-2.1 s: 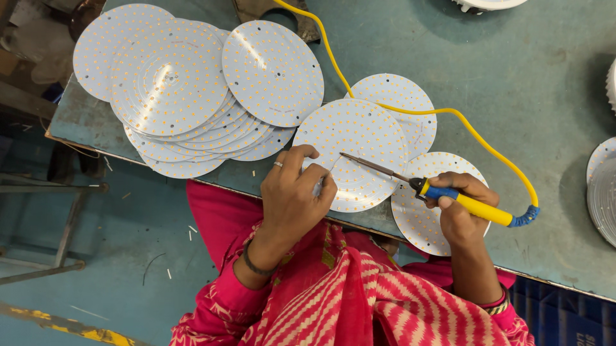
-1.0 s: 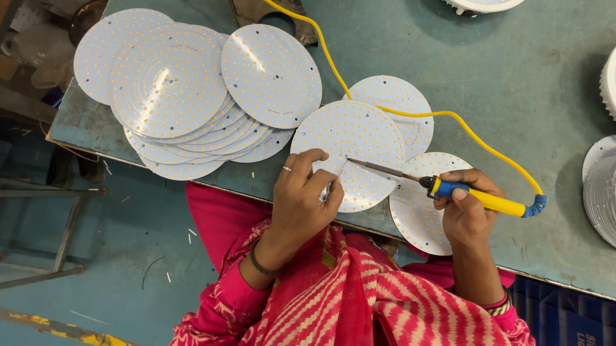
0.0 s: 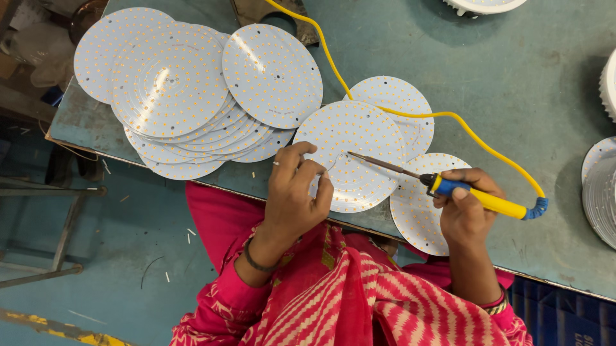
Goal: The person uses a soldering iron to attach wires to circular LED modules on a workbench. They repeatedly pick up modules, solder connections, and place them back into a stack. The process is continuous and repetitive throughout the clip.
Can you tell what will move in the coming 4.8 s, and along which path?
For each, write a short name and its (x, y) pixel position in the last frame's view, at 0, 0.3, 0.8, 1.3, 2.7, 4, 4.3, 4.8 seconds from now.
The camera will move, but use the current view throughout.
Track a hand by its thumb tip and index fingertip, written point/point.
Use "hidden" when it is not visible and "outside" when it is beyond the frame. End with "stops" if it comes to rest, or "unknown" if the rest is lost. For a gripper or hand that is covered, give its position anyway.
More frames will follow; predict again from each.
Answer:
yellow and blue soldering iron: (444, 185) (435, 185) (432, 185) (446, 188) (501, 145) (472, 167) (444, 173) (433, 174)
thin solder wire: (334, 163) (336, 167) (336, 167) (342, 167) hidden hidden (328, 151) (335, 154)
left hand: (324, 176)/(320, 173) (329, 179)/(324, 178) (331, 177)/(326, 178) (334, 180)/(329, 181) (286, 198)/(293, 191) (302, 150)/(294, 150) (324, 159)/(319, 156) (330, 165)/(324, 164)
right hand: (463, 191)/(449, 180) (449, 188)/(438, 176) (446, 188)/(435, 175) (465, 194)/(451, 182) (521, 153)/(517, 155) (495, 175)/(482, 162) (462, 181)/(454, 164) (447, 179)/(437, 164)

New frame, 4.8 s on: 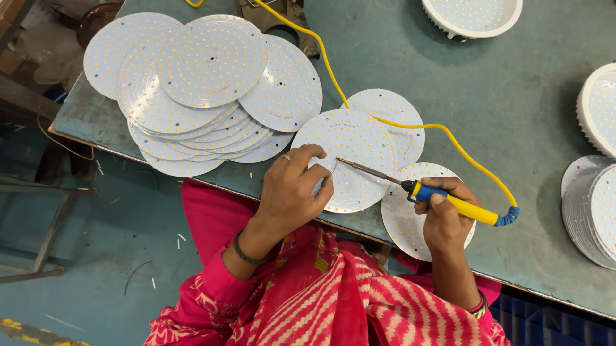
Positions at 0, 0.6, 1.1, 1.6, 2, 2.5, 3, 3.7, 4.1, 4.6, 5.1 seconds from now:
yellow and blue soldering iron: (424, 192) (421, 191) (420, 193) (431, 193) (431, 194) (432, 194) (434, 193) (445, 190) (490, 180) (496, 168) (434, 165)
thin solder wire: (334, 167) (334, 167) (335, 165) (330, 173) (342, 165) (344, 164) (345, 162) hidden hidden hidden hidden
round white LED board: (344, 161) (344, 161) (344, 161) (344, 161) (344, 161) (344, 161) (344, 161) (343, 162) (323, 176) (225, 63) (201, 73)
left hand: (328, 177)/(323, 176) (328, 176)/(323, 176) (329, 171)/(324, 171) (323, 177)/(319, 176) (337, 176)/(332, 175) (340, 174)/(335, 173) (341, 172)/(337, 171) (299, 205)/(302, 187) (279, 213)/(285, 209) (179, 124)/(174, 124) (298, 148)/(297, 147)
right hand: (437, 198)/(428, 184) (435, 196)/(427, 183) (435, 200)/(425, 185) (445, 198)/(436, 185) (445, 200)/(437, 186) (445, 199)/(437, 186) (449, 198)/(440, 186) (467, 199)/(453, 188) (513, 190)/(501, 177) (525, 183)/(511, 156) (432, 194)/(433, 164)

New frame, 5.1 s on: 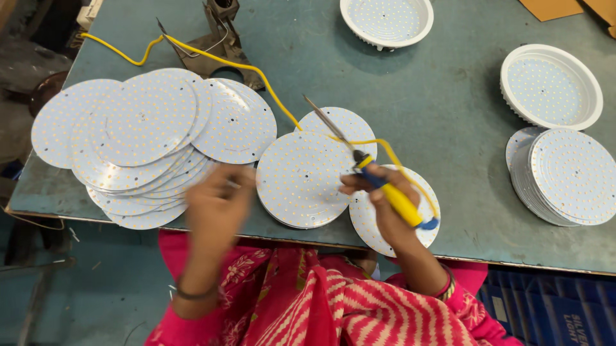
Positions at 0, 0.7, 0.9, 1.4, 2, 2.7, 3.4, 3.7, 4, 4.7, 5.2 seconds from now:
yellow and blue soldering iron: (371, 169) (344, 189) (387, 174) (401, 177) (383, 209) (383, 215) (378, 219) (382, 218) (385, 224) (383, 228) (380, 227)
thin solder wire: hidden (320, 224) (302, 225) (283, 210) (285, 212) (284, 209) (283, 208) (283, 210) (282, 217) stops
left hand: (249, 180)/(249, 179) (306, 225)/(306, 232) (266, 232)/(268, 230) (273, 237)/(265, 240) (274, 237)/(264, 241) (276, 233)/(267, 235) (277, 230)/(268, 235) (275, 233)/(266, 237) (274, 241)/(264, 246) (278, 239)/(269, 243) (279, 238)/(270, 243)
right hand: (374, 195)/(371, 168) (337, 218)/(347, 199) (378, 205)/(396, 176) (426, 186)/(416, 167) (396, 215)/(395, 202) (389, 221)/(394, 207) (382, 227)/(390, 213) (388, 227)/(395, 212) (392, 233)/(397, 216) (389, 236)/(394, 220) (386, 236)/(392, 220)

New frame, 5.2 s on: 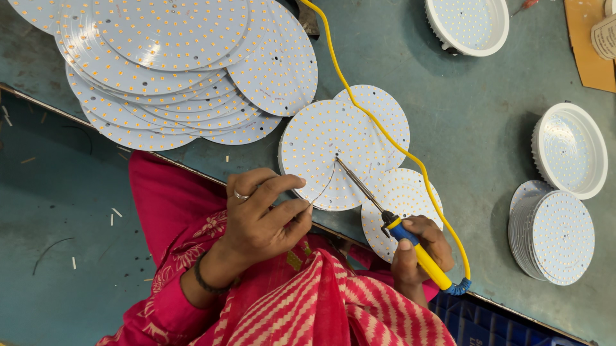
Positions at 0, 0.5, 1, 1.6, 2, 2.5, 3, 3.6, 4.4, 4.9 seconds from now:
yellow and blue soldering iron: (398, 228) (426, 227) (476, 196) (476, 191) (462, 183) (408, 197) (419, 209) (400, 206) (398, 208) (412, 213)
thin solder wire: (327, 185) (314, 196) (328, 194) (291, 185) (255, 41) (325, 149) (302, 185) (297, 183) (300, 183) (308, 187)
round white LED board: (334, 155) (334, 155) (330, 155) (285, 125) outside (175, 32) stops
left hand: (307, 205)/(300, 207) (287, 210)/(278, 208) (292, 201)/(299, 187) (215, 184)/(226, 172) (174, 65)/(184, 50) (293, 154)/(294, 142) (268, 202)/(262, 203) (268, 201)/(259, 203) (273, 198)/(264, 202) (279, 205)/(274, 205)
right hand: (405, 239)/(409, 225) (441, 240)/(442, 221) (511, 226)/(484, 194) (510, 224)/(487, 197) (482, 207)/(471, 190) (426, 227)/(416, 193) (442, 226)/(431, 203) (418, 212)/(409, 200) (416, 214)/(408, 202) (431, 218)/(421, 209)

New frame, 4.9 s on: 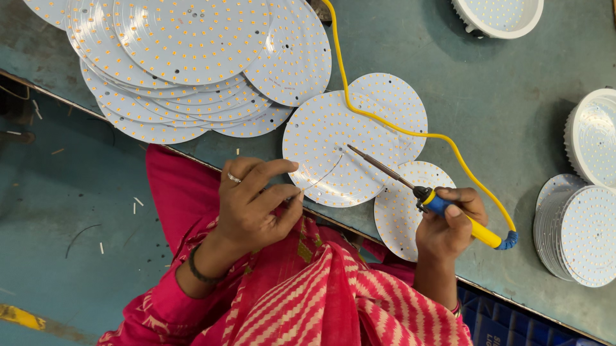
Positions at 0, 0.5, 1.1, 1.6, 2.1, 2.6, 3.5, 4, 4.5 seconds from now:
yellow and blue soldering iron: (434, 202) (428, 200) (427, 201) (431, 202) (423, 209) (471, 204) (433, 191) (420, 197) (418, 199)
thin solder wire: (326, 174) (327, 174) (327, 174) (327, 177) (325, 182) (306, 189) (339, 157) (325, 156) (324, 155)
round white LED board: (340, 148) (340, 148) (340, 148) (340, 148) (340, 148) (319, 164) (176, 13) stops
left hand: (297, 192)/(292, 192) (303, 190)/(296, 192) (306, 188)/(297, 190) (302, 192)/(296, 193) (301, 191)/(303, 177) (268, 204)/(269, 202) (316, 163)/(309, 163) (305, 169)/(298, 164) (306, 167)/(300, 165)
right hand: (455, 208)/(444, 198) (450, 205)/(439, 193) (448, 208)/(438, 196) (453, 208)/(443, 196) (441, 219)/(434, 204) (495, 217)/(488, 203) (455, 202)/(442, 181) (440, 206)/(433, 193) (437, 209)/(429, 195)

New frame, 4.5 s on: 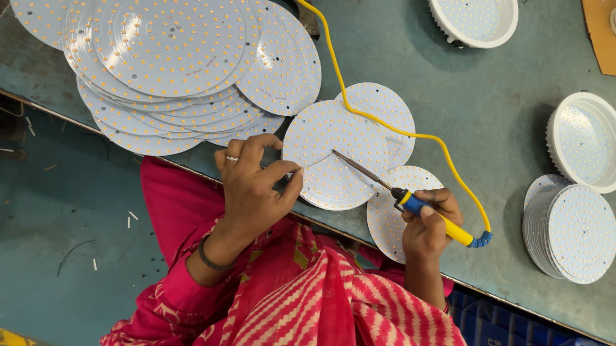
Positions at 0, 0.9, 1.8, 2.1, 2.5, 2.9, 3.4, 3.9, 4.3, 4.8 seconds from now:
yellow and blue soldering iron: (411, 202) (416, 209) (414, 211) (421, 211) (412, 212) (438, 211) (463, 199) (421, 191) (412, 194) (409, 195)
thin solder wire: (318, 161) (326, 168) (328, 165) (327, 172) (327, 191) (305, 196) (163, 15) (322, 151) stops
round white LED board: (336, 154) (336, 154) (336, 154) (336, 154) (336, 154) (320, 163) outside (186, 33) stops
left hand: (300, 173)/(295, 172) (310, 179)/(307, 180) (315, 176)/(310, 176) (308, 185)/(302, 186) (310, 201)/(305, 199) (285, 205)/(286, 199) (140, 47)/(133, 51) (302, 159)/(295, 160) (308, 164)/(301, 164) (311, 162)/(305, 162)
right hand: (430, 211)/(421, 197) (436, 220)/(429, 207) (431, 221)/(425, 207) (440, 221)/(434, 207) (430, 221)/(424, 207) (461, 223)/(453, 207) (485, 213)/(478, 196) (445, 202)/(432, 186) (433, 202)/(421, 186) (430, 202)/(419, 188)

